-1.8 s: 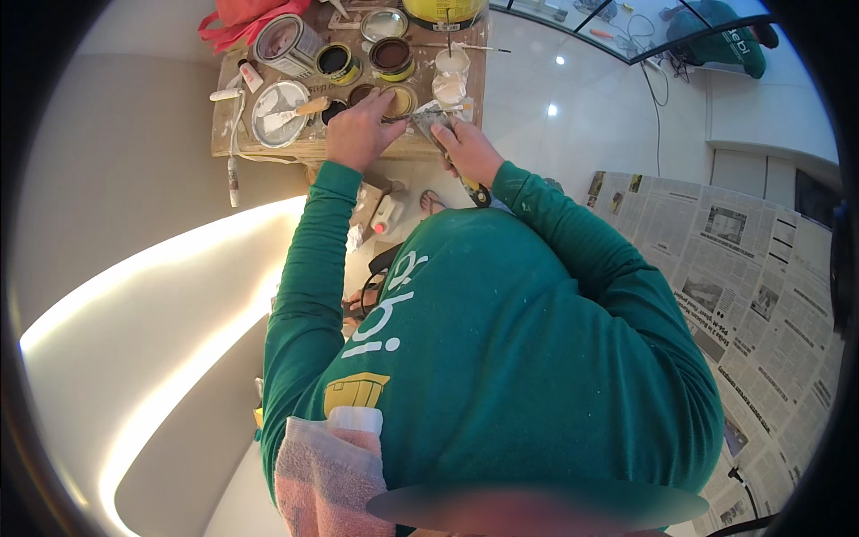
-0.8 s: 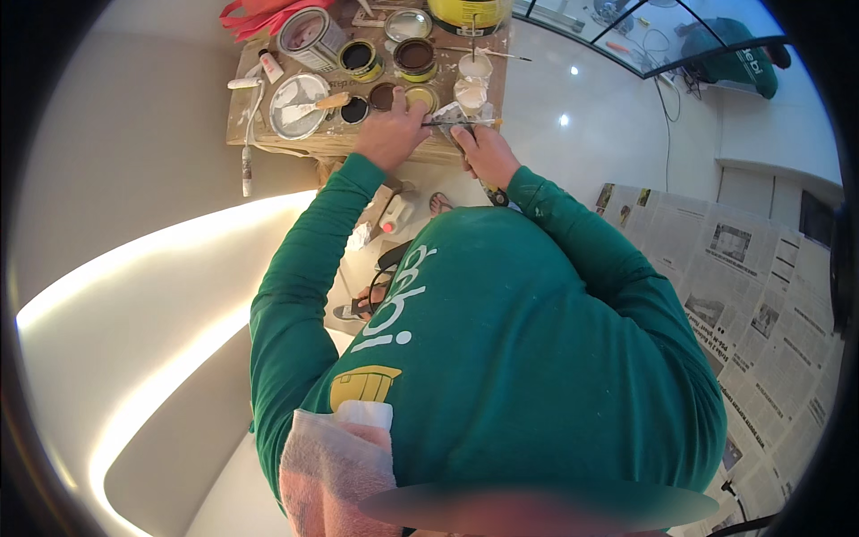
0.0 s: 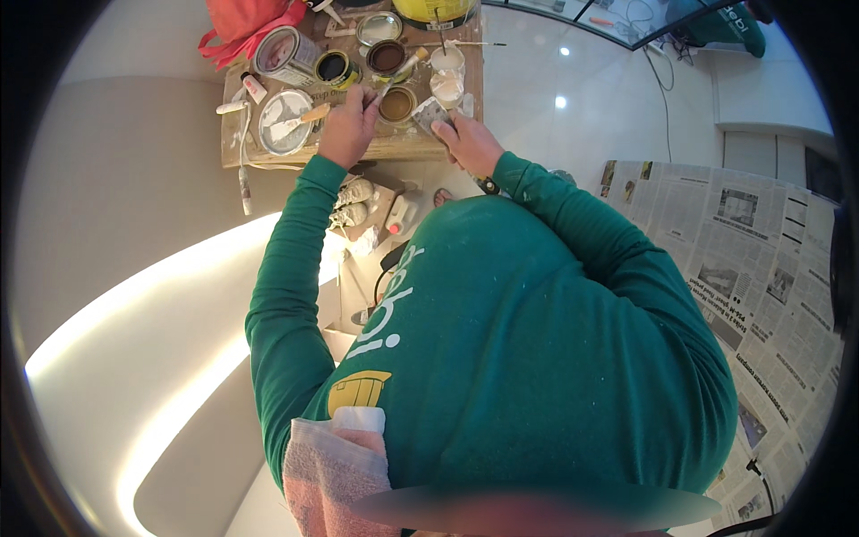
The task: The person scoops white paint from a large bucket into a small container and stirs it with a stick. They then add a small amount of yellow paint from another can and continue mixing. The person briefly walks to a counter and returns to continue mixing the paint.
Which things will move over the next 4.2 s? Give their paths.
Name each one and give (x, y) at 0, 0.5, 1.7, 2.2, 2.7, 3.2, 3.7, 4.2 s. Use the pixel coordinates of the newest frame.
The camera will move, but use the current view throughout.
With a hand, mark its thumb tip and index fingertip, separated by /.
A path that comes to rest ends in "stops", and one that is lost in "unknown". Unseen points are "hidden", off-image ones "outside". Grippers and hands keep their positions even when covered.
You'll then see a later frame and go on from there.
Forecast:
putty knife with black and yellow handle: (454, 145) (458, 143) (513, 166) (514, 161) (552, 163) (578, 168) (579, 72) outside
small dark-handled paintbrush: (389, 83) (332, 72) (368, 151) (373, 151) (387, 193) hidden hidden hidden
small yellow paint can lid: (385, 98) (372, 95) (362, 129) stops
left hand: (380, 105)/(368, 96) (350, 93)/(355, 97) (362, 155)/(367, 147) (362, 155)/(372, 144) (403, 204)/(407, 201) (461, 273)/(459, 265) (424, 248)/(413, 240) (407, 268)/(400, 262)
right hand: (433, 125)/(446, 134) (436, 123)/(451, 133) (500, 158)/(510, 162) (505, 157)/(516, 160) (541, 166)/(552, 161) (556, 162)/(566, 161) (570, 61)/(569, 59) outside

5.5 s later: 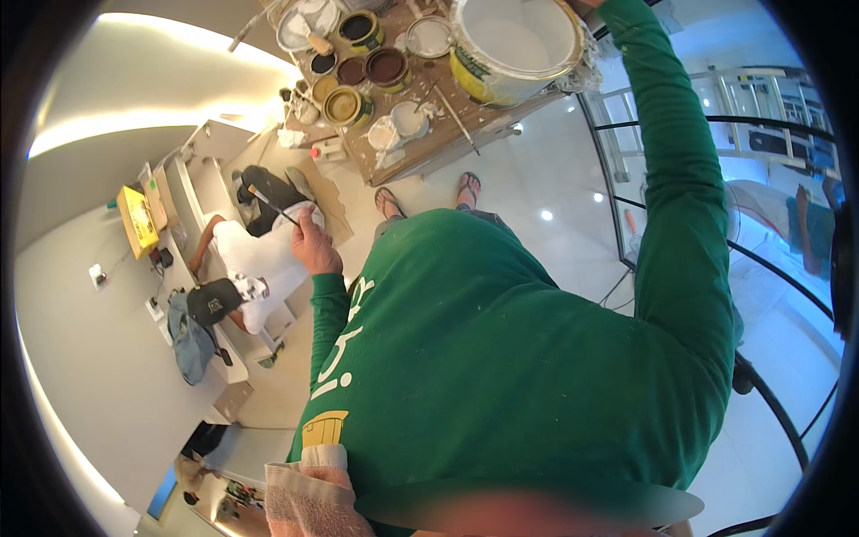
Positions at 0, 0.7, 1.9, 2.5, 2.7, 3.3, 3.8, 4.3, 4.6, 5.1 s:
small dark-handled paintbrush: (277, 208) (330, 144) (319, 107) (336, 120) (381, 123) (344, 119) (295, 142) (308, 144) (312, 132) (319, 122)
thin stirring stick: hidden (432, 96) (433, 115) (436, 113) (436, 113) (436, 113) (436, 113) (435, 104) (424, 109) (435, 111)
left hand: (300, 212)/(312, 206) (331, 166)/(351, 165) (317, 143)/(331, 133) (328, 155)/(346, 149) (356, 162)/(376, 166) (334, 159)/(347, 147) (320, 149)/(326, 140) (330, 149)/(336, 140) (338, 136)/(331, 122) (348, 132)/(338, 117)
right hand: outside (438, 89)/(454, 87) (446, 110)/(448, 102) (447, 154)/(452, 140) (393, 179)/(390, 161) (478, 154)/(483, 153) (465, 136)/(473, 126) (449, 96)/(455, 90) (450, 97)/(454, 90) (462, 101)/(465, 96)

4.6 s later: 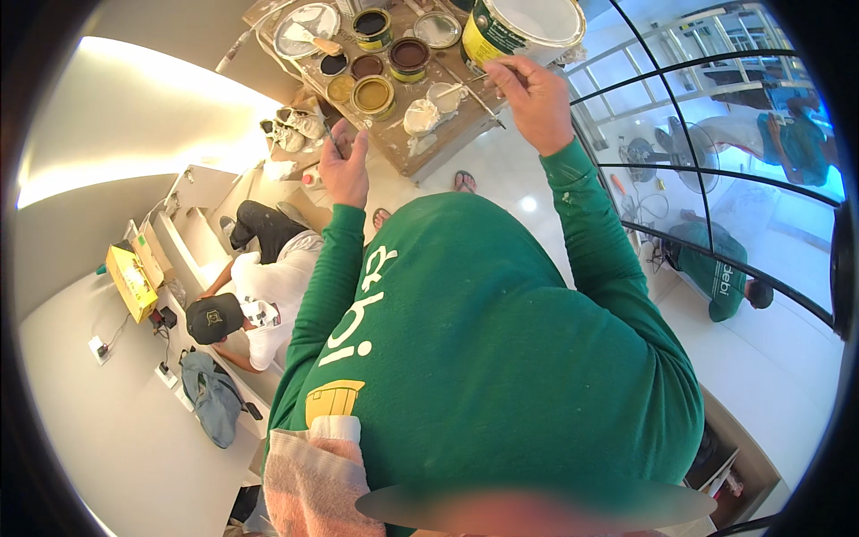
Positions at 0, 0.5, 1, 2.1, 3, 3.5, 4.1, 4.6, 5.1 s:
small dark-handled paintbrush: (330, 134) (334, 125) (335, 125) (333, 128) (335, 130) (427, 104) stops
left hand: (361, 133)/(347, 123) (368, 130)/(351, 119) (367, 125)/(348, 114) (365, 137)/(351, 127) (352, 138)/(344, 126) (394, 135)/(401, 113) (402, 128)/(415, 105) (397, 131)/(409, 112) (398, 130)/(409, 110)

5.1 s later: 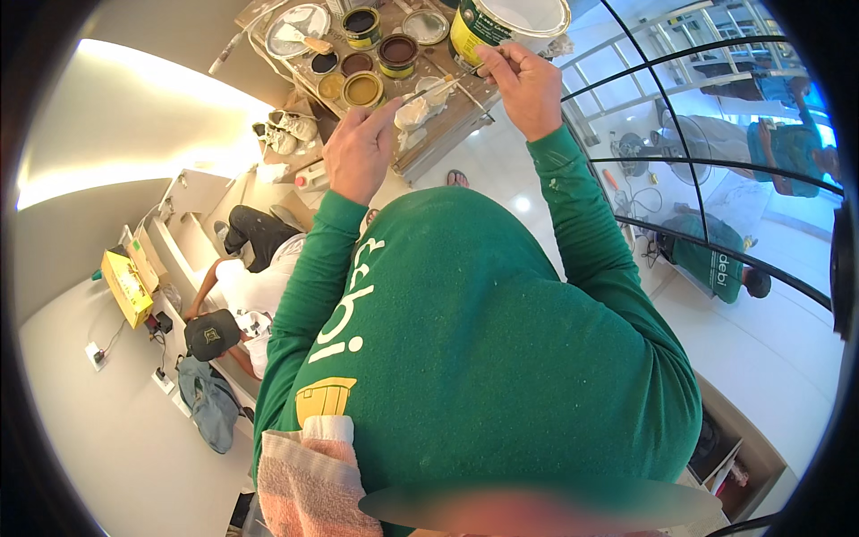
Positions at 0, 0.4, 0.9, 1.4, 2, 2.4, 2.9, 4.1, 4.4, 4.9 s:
small dark-handled paintbrush: (420, 93) (414, 96) (412, 99) (393, 91) (419, 90) (416, 92) (392, 105) (318, 103) (317, 113) (319, 113)
thin stirring stick: (464, 74) (464, 72) (462, 73) (467, 75) (472, 70) (471, 70) (485, 84) (415, 66) (395, 66) (394, 67)
left hand: (387, 123)/(398, 104) (379, 127)/(388, 107) (383, 128)/(392, 108) (363, 104)/(374, 92) (386, 106)/(398, 93) (379, 114)/(390, 99) (367, 116)/(376, 104) (323, 134)/(333, 124) (318, 145)/(327, 135) (320, 143)/(326, 133)
right hand: (480, 53)/(482, 56) (479, 46)/(483, 56) (480, 45)/(483, 55) (486, 49)/(487, 58) (493, 44)/(493, 56) (495, 43)/(494, 57) (528, 68)/(518, 81) (460, 46)/(450, 49) (421, 43)/(419, 48) (417, 36)/(419, 48)

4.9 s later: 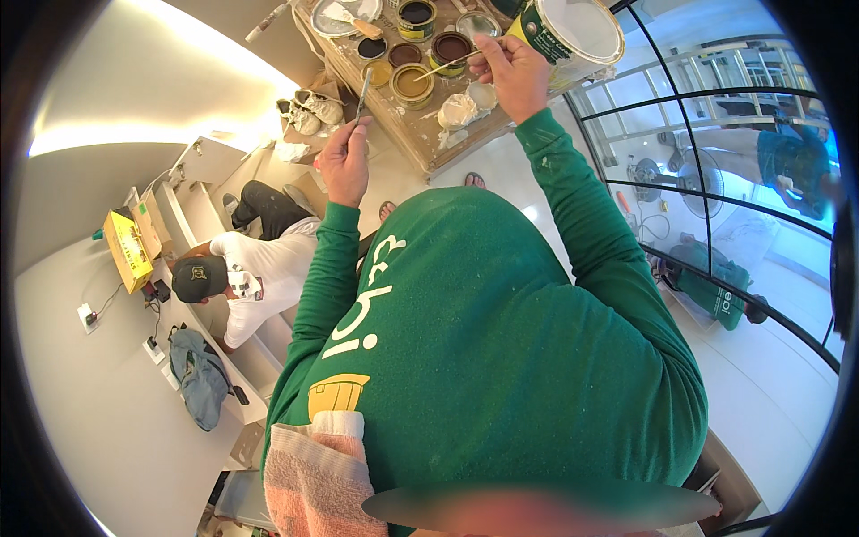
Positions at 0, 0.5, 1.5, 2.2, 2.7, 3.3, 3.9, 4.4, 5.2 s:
small dark-handled paintbrush: (362, 98) (360, 101) (368, 102) (369, 101) (369, 99) (367, 100) (381, 103) (385, 104) (388, 106)
thin stirring stick: (448, 64) (453, 68) (451, 66) (452, 62) (456, 57) (455, 64) (531, 89) (502, 86) (495, 84)
left hand: (359, 128)/(366, 119) (358, 133)/(364, 122) (363, 131)/(368, 123) (363, 130)/(369, 121) (363, 130)/(368, 121) (363, 133)/(368, 124) (372, 134)/(377, 124) stops
right hand: (478, 38)/(475, 50) (499, 36)/(492, 50) (487, 39)/(484, 57) (490, 34)/(486, 53) (501, 28)/(496, 46) (498, 33)/(493, 49) (581, 76)/(572, 85) (509, 75)/(510, 74) (486, 74)/(493, 71)

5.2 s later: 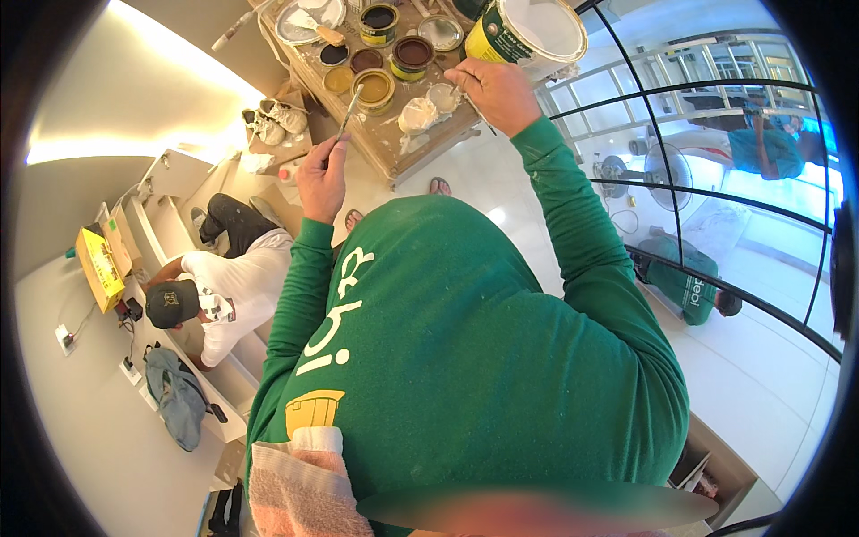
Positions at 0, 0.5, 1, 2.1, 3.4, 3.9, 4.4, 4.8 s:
small dark-handled paintbrush: (349, 113) (352, 114) (355, 111) (369, 115) stops
left hand: (339, 145)/(344, 135) (342, 146)/(346, 136) (344, 145)/(348, 135) (355, 147)/(358, 136) stops

